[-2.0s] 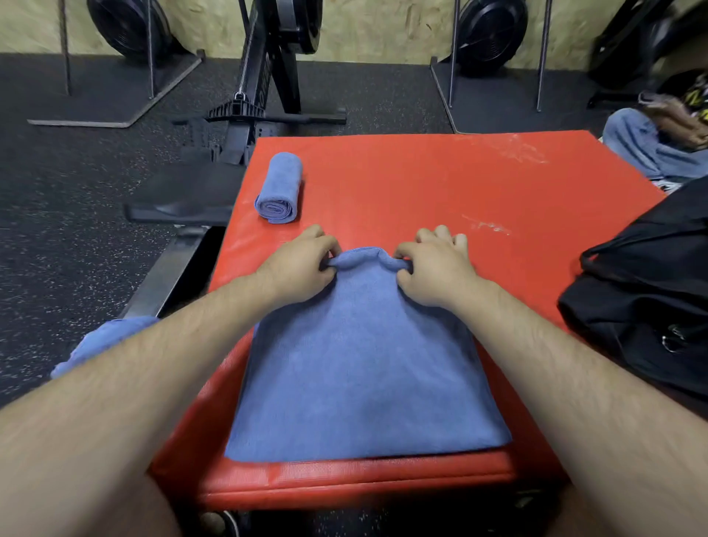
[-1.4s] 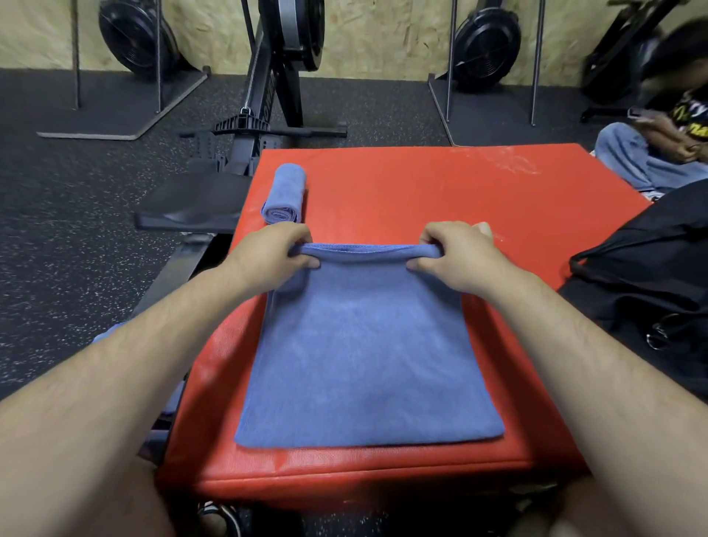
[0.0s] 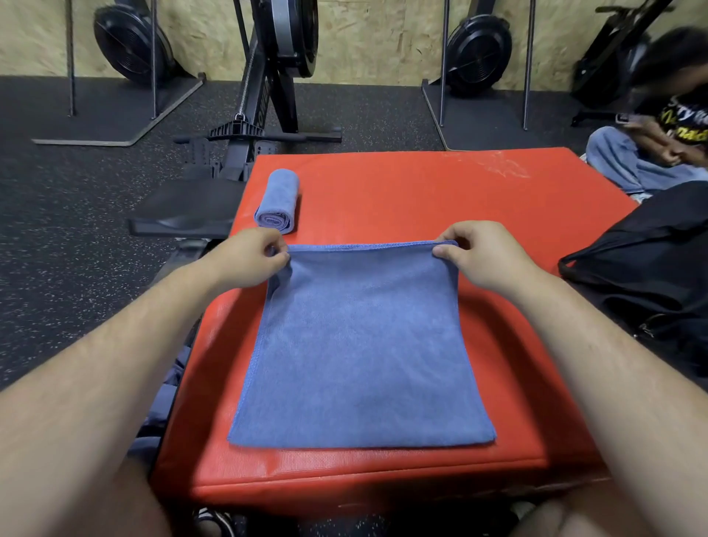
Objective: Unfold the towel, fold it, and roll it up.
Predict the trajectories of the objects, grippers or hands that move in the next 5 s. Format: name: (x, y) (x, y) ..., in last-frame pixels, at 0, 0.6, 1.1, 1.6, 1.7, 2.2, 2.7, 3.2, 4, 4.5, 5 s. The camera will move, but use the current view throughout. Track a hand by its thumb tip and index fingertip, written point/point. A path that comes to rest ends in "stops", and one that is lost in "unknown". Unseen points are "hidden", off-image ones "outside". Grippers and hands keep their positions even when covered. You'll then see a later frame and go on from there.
blue microfiber towel: (363, 343) (355, 325) (350, 297) (350, 316) (351, 318) (349, 321) (350, 315) (355, 318) (358, 313) (345, 302) (341, 308)
left hand: (284, 256)/(282, 260) (266, 219)/(275, 220) (263, 241)/(261, 239) (249, 335)/(248, 330) (247, 345)/(247, 340) (293, 314)/(281, 320) (339, 301)/(339, 274) (315, 295)/(325, 267) (342, 327)/(324, 321) (335, 336)/(331, 296) (326, 408)/(313, 381)
right hand: (438, 248)/(436, 251) (441, 241)/(437, 240) (442, 254)/(443, 251) (446, 353)/(448, 350) (447, 356)/(445, 353) (408, 324)/(408, 315) (360, 306)/(369, 276) (401, 294)/(427, 261) (365, 310)/(366, 285) (347, 327)/(352, 289) (376, 397)/(366, 382)

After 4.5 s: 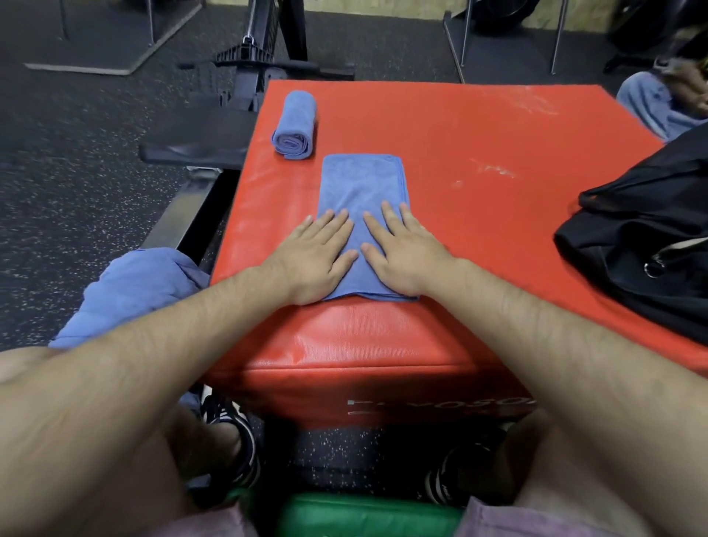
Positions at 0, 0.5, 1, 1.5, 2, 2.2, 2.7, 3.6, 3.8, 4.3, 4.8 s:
blue microfiber towel: (363, 224) (361, 225) (361, 226) (362, 220) (359, 222) (358, 222) (359, 228) (360, 230) (363, 239) (364, 229) (368, 252)
left hand: (354, 254)/(349, 218) (346, 312)/(333, 290) (325, 303)/(326, 284) (317, 273)/(320, 270) (314, 273)/(322, 273) (322, 274)/(325, 273) (315, 272)/(325, 265) (320, 268)/(331, 256) (321, 266)/(332, 257) (333, 257)/(331, 242) (328, 251)/(327, 249)
right hand: (365, 246)/(369, 213) (393, 305)/(383, 293) (401, 307)/(398, 286) (411, 287)/(393, 273) (407, 268)/(395, 269) (407, 277)/(395, 277) (413, 276)/(401, 265) (407, 273)/(395, 259) (412, 270)/(401, 258) (403, 269)/(397, 247) (412, 261)/(405, 255)

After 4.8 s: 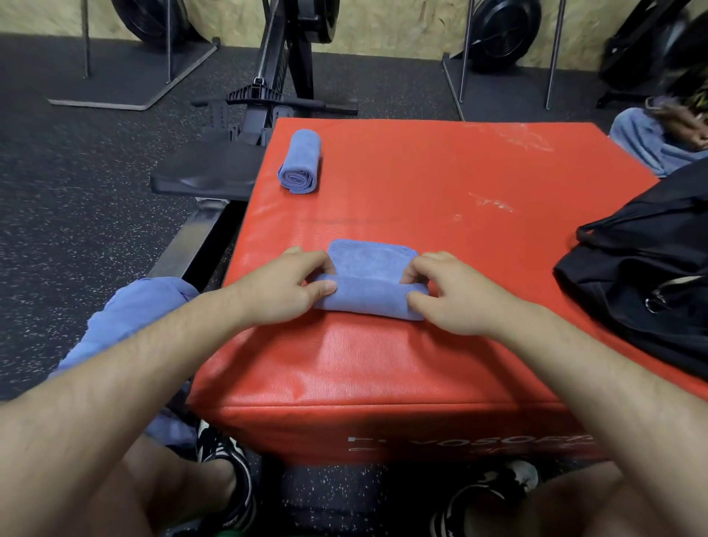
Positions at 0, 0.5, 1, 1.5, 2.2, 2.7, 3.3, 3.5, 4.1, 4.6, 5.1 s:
blue microfiber towel: (371, 286) (368, 270) (374, 280) (376, 259) (373, 200) (364, 203) (367, 179) (356, 161) (340, 135) (337, 160) (331, 157)
left hand: (331, 285)/(330, 282) (348, 272)/(346, 261) (350, 286)/(350, 260) (366, 275)/(367, 239) (351, 208)/(348, 176) (347, 207)/(341, 191) (338, 169)/(349, 169) (354, 150)/(350, 144) (320, 122)/(324, 122) (311, 164)/(307, 152) (273, 167)/(276, 153)
right hand: (414, 296)/(407, 289) (398, 302)/(399, 274) (401, 279)/(402, 277) (386, 275)/(382, 238) (391, 214)/(395, 185) (381, 206)/(388, 187) (375, 178)/(375, 169) (365, 155)/(374, 146) (342, 128)/(354, 121) (332, 148)/(348, 149) (282, 158)/(286, 149)

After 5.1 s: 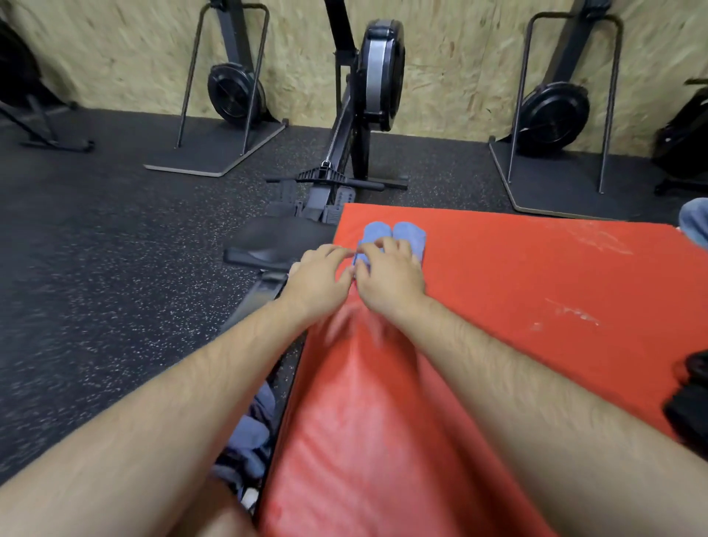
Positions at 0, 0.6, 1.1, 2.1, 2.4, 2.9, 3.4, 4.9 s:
blue microfiber towel: hidden (176, 416) (184, 413) (171, 423) (181, 413) (184, 372) (339, 289) (438, 337)
left hand: (351, 269)/(353, 253) (154, 432)/(165, 399) (173, 420)/(170, 420) (137, 443)/(136, 444) (163, 420)/(165, 406) (154, 321)/(158, 313) (308, 189)/(327, 178) (375, 286)/(370, 303)
right hand: (361, 261)/(363, 250) (179, 411)/(179, 394) (192, 425)/(195, 406) (180, 401)/(182, 389) (189, 407)/(187, 385) (173, 326)/(183, 326) (337, 144)/(345, 204) (534, 296)/(532, 306)

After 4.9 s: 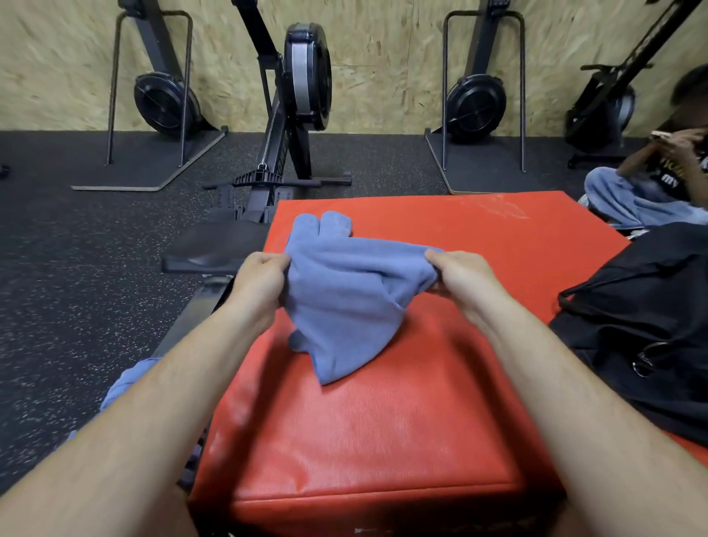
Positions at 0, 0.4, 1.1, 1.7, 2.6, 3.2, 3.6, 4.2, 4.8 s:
blue microfiber towel: (352, 301) (352, 290) (349, 174) (341, 226) (344, 226) (344, 309) (348, 333) (347, 346) (352, 390)
left hand: (290, 264)/(290, 281) (267, 230)/(258, 221) (200, 59)/(201, 20) (191, 104)/(205, 73) (209, 94)/(209, 100) (255, 304)/(256, 312) (262, 356)/(254, 372) (329, 388)/(319, 333) (317, 359)/(312, 338)
right hand: (426, 256)/(425, 264) (444, 235)/(435, 225) (493, 80)/(468, 23) (485, 123)/(458, 69) (482, 88)/(472, 93) (449, 310)/(444, 314) (449, 368)/(456, 379) (371, 376)/(376, 331) (380, 373)/(380, 334)

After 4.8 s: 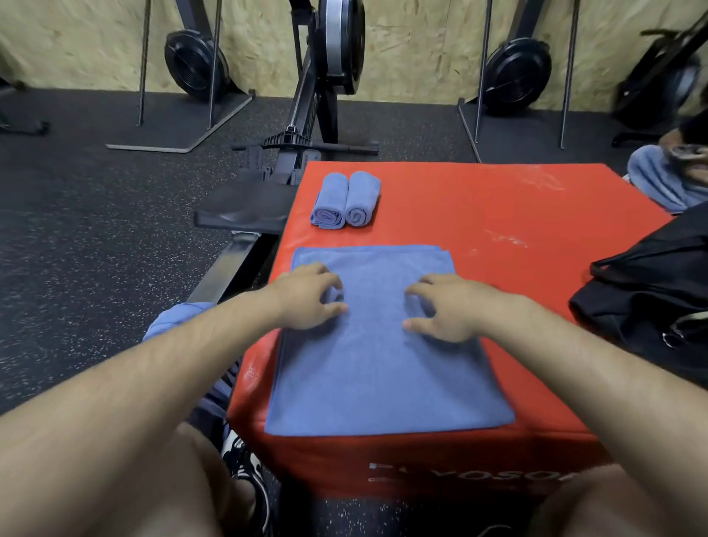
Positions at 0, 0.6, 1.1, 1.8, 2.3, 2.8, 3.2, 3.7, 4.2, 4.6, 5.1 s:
blue microfiber towel: (376, 338) (379, 346) (378, 341) (372, 335) (373, 302) (375, 300) (377, 319) (378, 324) (375, 317) (369, 319) (377, 319)
left hand: (344, 307)/(339, 288) (315, 253)/(319, 251) (304, 244)/(302, 242) (295, 242)/(297, 240) (296, 209)/(298, 211) (292, 244)/(290, 242) (282, 330)/(284, 322) (290, 359)/(277, 356) (378, 303)/(380, 277) (319, 298)/(309, 272) (366, 301)/(370, 292)
right hand: (405, 322)/(406, 289) (432, 259)/(431, 248) (439, 237)/(440, 242) (434, 239)/(433, 234) (447, 213)/(446, 214) (462, 258)/(461, 258) (477, 333)/(477, 327) (471, 378)/(473, 375) (383, 312)/(387, 278) (420, 308)/(435, 281) (373, 322)/(382, 308)

